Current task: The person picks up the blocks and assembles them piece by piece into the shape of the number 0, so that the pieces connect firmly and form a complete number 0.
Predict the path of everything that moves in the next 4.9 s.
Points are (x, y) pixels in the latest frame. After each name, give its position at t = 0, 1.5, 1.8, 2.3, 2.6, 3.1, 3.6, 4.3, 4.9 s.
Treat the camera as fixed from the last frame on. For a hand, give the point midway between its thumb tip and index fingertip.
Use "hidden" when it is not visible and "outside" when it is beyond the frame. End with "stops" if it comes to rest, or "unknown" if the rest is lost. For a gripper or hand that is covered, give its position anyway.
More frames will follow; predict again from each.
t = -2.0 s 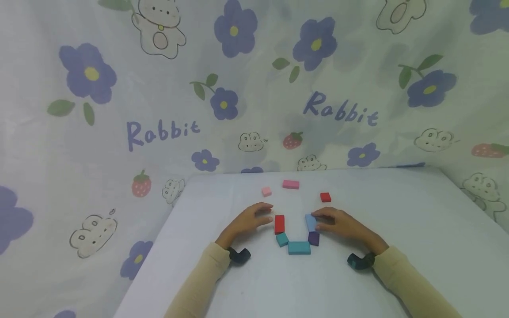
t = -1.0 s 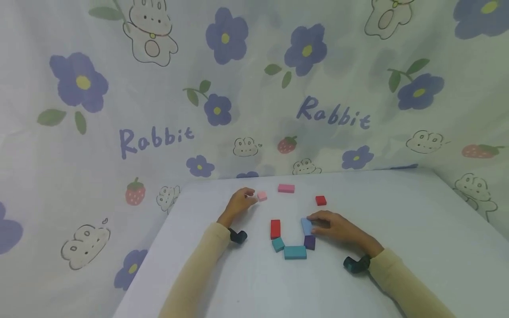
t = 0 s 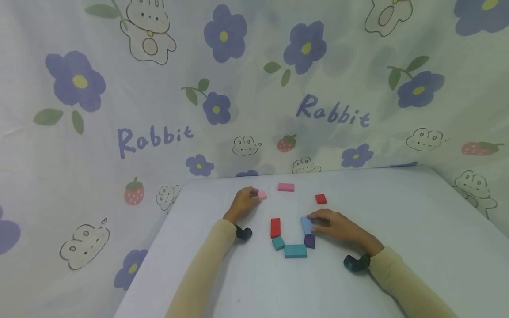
small light pink square block: (262, 194) (265, 196) (270, 201) (276, 207) (277, 210) (278, 212) stops
left hand: (251, 197) (254, 199) (260, 202) (266, 209) (268, 212) (268, 214) (269, 214) (268, 213) (268, 221)

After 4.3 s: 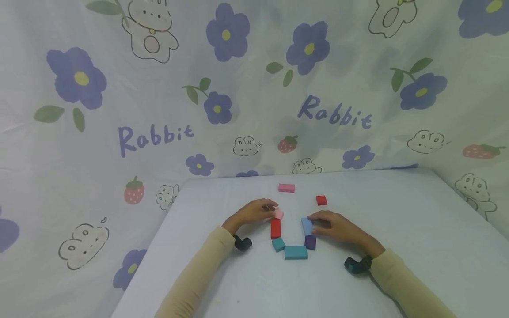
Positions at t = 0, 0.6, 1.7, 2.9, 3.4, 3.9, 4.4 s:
left hand: (268, 213) (268, 222) stops
right hand: (302, 228) (302, 228) (303, 228) (325, 203) (319, 200) stops

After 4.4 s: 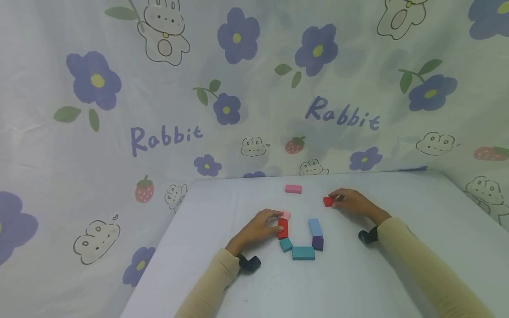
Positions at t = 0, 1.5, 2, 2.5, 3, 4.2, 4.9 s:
small red square block: (328, 201) (322, 205) (316, 208) (309, 212) stops
right hand: (325, 203) (317, 207) (311, 209) (305, 213) stops

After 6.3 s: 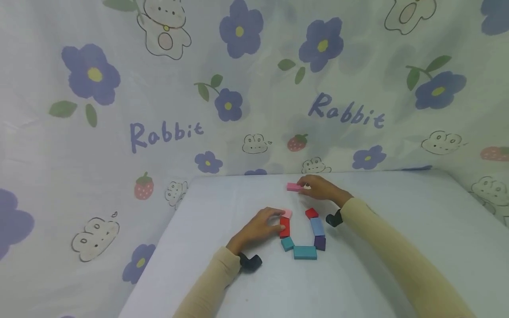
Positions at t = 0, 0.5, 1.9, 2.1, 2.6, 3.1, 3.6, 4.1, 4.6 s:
long pink rectangular block: (295, 186) (294, 186) (297, 190) (297, 193) (298, 204) (297, 206) stops
right hand: (291, 191) (289, 186) (291, 192) (292, 197) (291, 206) (290, 209) stops

